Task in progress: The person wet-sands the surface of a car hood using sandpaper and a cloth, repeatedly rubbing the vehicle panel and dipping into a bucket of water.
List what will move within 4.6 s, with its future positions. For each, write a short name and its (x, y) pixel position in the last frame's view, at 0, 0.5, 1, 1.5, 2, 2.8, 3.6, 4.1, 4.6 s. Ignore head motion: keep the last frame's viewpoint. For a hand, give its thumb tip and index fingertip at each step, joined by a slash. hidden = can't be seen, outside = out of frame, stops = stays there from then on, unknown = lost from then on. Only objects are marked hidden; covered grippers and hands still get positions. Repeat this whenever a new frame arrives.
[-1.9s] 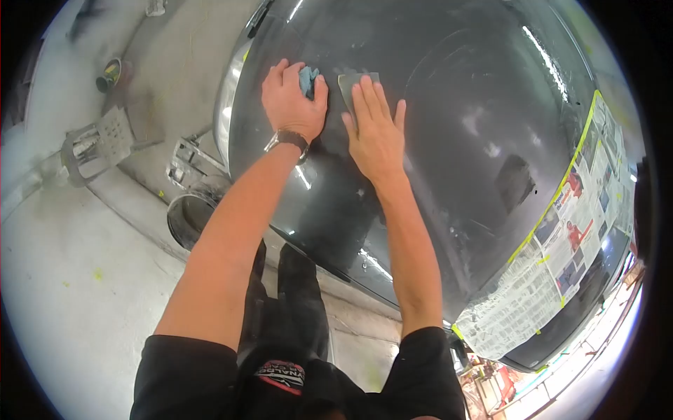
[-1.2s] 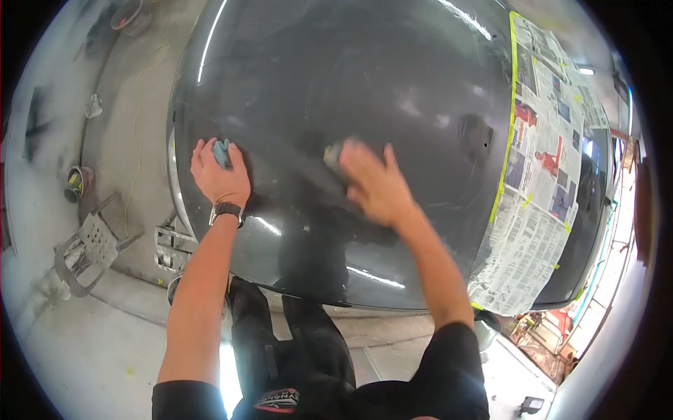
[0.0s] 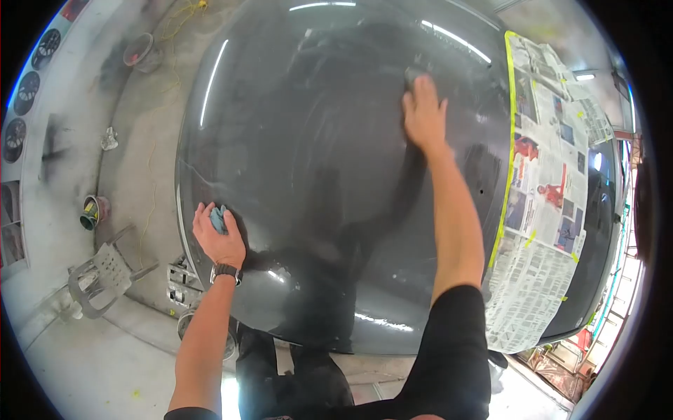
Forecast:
gray sandpaper: (416, 80) (368, 69) (318, 82) (311, 113) (287, 157) (280, 244) (386, 238) (409, 160) (365, 216)
right hand: (405, 99)/(416, 78) (362, 93)/(372, 67) (316, 110)/(322, 78) (313, 139)/(313, 111) (295, 189)/(290, 154) (264, 267)/(276, 242) (378, 261)/(390, 234) (401, 189)/(409, 158) (350, 247)/(365, 213)

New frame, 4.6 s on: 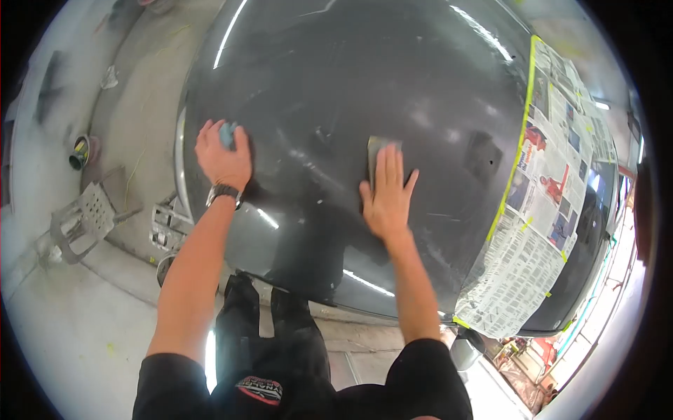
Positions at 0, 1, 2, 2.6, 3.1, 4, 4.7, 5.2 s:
blue cloth: (227, 135) hidden (162, 288) (346, 248) (269, 128) (253, 106) stops
gray sandpaper: (383, 154) (184, 294) (169, 273) (370, 198) (366, 162) (357, 75) outside (387, 1)
left hand: (239, 129)/(221, 120) (178, 297)/(182, 291) (167, 279)/(163, 277) (352, 256)/(348, 239) (280, 125)/(264, 110) (266, 112)/(252, 93) stops
right hand: (363, 184)/(383, 151) (181, 289)/(184, 276) (183, 297)/(185, 278) (361, 211)/(381, 189) (347, 194)/(353, 161) (334, 108)/(342, 72) outside (365, 13)/outside

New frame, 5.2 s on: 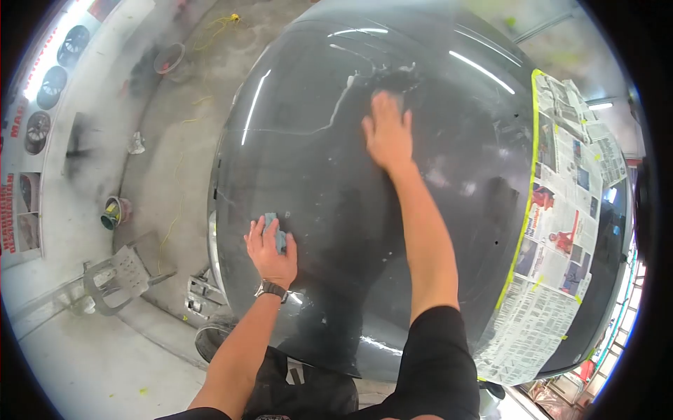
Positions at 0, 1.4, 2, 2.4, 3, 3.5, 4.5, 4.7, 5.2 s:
gray sandpaper: (387, 102) (361, 161) (349, 214) (375, 120) (330, 270) (337, 283) (434, 279) (431, 267) (410, 253)
right hand: (367, 120)/(377, 97) (348, 191)/(352, 160) (344, 251)/(337, 219) (357, 144)/(365, 117) (313, 300)/(316, 270) (315, 304)/(330, 281) (419, 297)/(428, 274) (410, 292)/(419, 269) (399, 279)/(402, 255)

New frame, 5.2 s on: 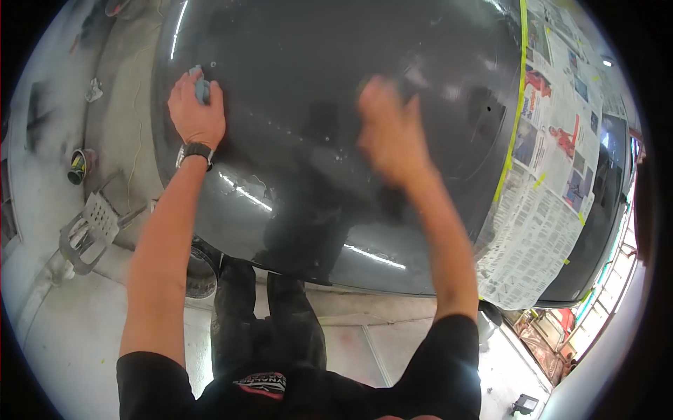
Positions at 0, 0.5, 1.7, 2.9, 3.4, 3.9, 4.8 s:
blue cloth: (201, 86) (201, 86) (200, 85) (201, 84) (201, 86) (225, 83) (274, 79)
gray sandpaper: (374, 92) (363, 65) outside (396, 88) (452, 132) (458, 140) (490, 88)
left hand: (215, 82)/(200, 69) (213, 84)/(198, 70) (215, 84)/(199, 68) (217, 85)/(202, 70) (215, 81)/(202, 68) (239, 81)/(226, 66) (286, 85)/(277, 57)
right hand: (364, 130)/(364, 95) (358, 107)/(356, 67) outside (365, 114)/(386, 79) (417, 136)/(447, 124) (426, 142)/(459, 132) (469, 78)/(492, 79)

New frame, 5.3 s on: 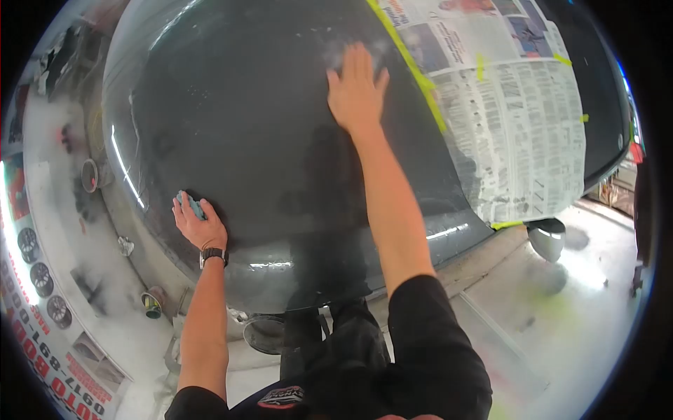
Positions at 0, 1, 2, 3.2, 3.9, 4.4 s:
gray sandpaper: (356, 58) (404, 96) (445, 208) (413, 180) (458, 190) (441, 203)
right hand: (332, 74)/(353, 49) (373, 89)/(407, 79) (427, 201)/(454, 199) (378, 180)/(415, 168) (438, 196)/(459, 175) (415, 207)/(446, 195)

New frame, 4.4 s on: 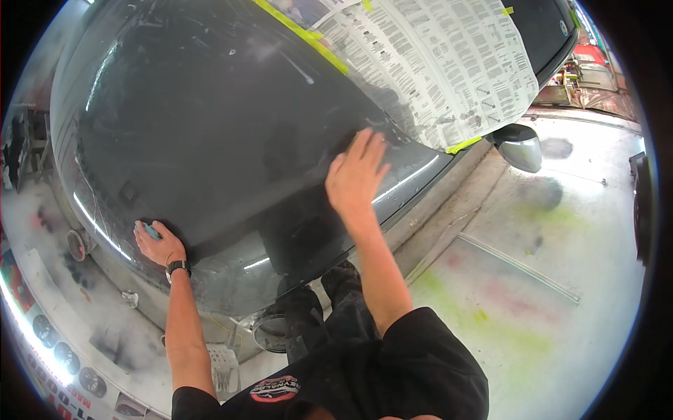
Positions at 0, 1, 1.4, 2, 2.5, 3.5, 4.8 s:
gray sandpaper: (368, 143) (289, 64) (241, 22) outside (151, 11) (163, 16) (130, 35)
right hand: (342, 157)/(370, 133) (282, 88)/(289, 56) (240, 44)/(243, 15) (197, 10)/outside (144, 24)/(150, 5) (161, 35)/(163, 11) (127, 55)/(130, 32)

